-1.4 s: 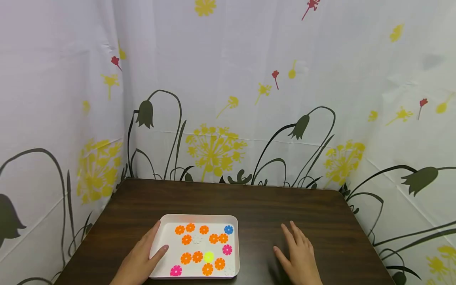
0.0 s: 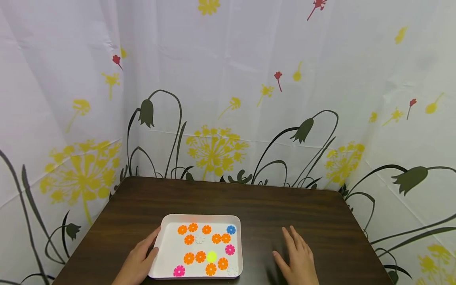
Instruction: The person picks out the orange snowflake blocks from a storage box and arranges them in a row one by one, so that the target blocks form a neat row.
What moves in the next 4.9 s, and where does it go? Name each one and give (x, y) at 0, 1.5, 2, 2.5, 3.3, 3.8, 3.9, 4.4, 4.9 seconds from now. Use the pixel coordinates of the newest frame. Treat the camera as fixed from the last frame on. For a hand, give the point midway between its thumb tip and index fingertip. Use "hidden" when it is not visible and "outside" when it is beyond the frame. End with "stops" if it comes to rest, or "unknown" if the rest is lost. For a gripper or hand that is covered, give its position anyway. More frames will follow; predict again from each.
orange snowflake block: (216, 238) (216, 238) (216, 238) (216, 238) (216, 238) (221, 248) stops
white plastic tray: (197, 246) (202, 253) stops
right hand: (269, 237) (222, 232) (213, 230) (209, 237) (212, 244) stops

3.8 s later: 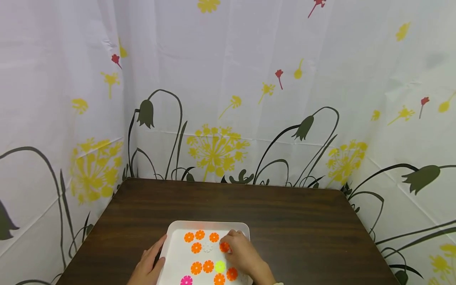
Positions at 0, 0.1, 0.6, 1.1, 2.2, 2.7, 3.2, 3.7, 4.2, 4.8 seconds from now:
orange snowflake block: (224, 247) (225, 247) (224, 249) (225, 249) (242, 241) (257, 239) (272, 242) (274, 244) (270, 245) (270, 245)
right hand: (216, 247) (215, 248) (214, 249) (214, 248) (230, 239) (244, 238) (261, 241) (263, 242) (259, 245) (257, 237)

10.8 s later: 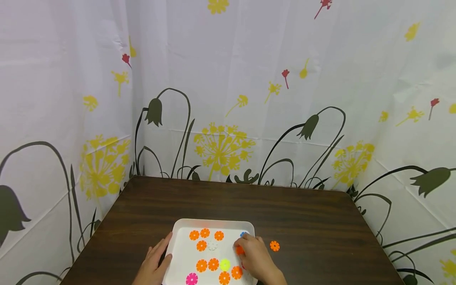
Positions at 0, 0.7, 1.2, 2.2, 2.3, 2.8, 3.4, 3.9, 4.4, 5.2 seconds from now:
orange snowflake block: (240, 250) (248, 243) (257, 241) (279, 240) (281, 241) (288, 244) stops
right hand: (228, 250) (232, 241) (242, 240) (264, 238) (266, 238) (273, 242) (275, 246) (275, 244) (274, 237) (266, 234)

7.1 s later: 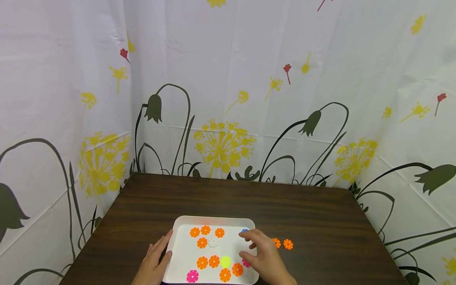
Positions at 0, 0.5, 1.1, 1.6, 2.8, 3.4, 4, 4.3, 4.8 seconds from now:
orange snowflake block: (237, 269) (237, 269) (237, 269) (237, 269) (238, 263) (241, 255) (252, 246) (258, 244) (268, 241)
right hand: (230, 243) (228, 247) (224, 259) (221, 266) (221, 262) (227, 253) (238, 244) (245, 242) (255, 239)

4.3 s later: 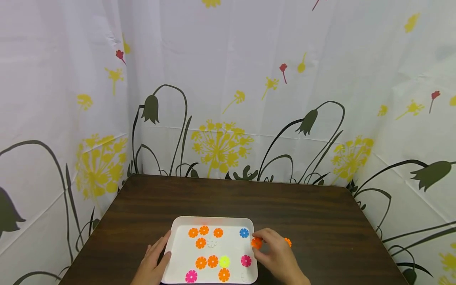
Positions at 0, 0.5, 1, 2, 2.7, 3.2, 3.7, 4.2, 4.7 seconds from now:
orange snowflake block: (256, 243) (266, 240) (272, 238) (288, 237) (299, 237) (303, 239) (301, 242) stops
right hand: (243, 242) (253, 238) (259, 237) (275, 234) (285, 234) (290, 236) (287, 239) stops

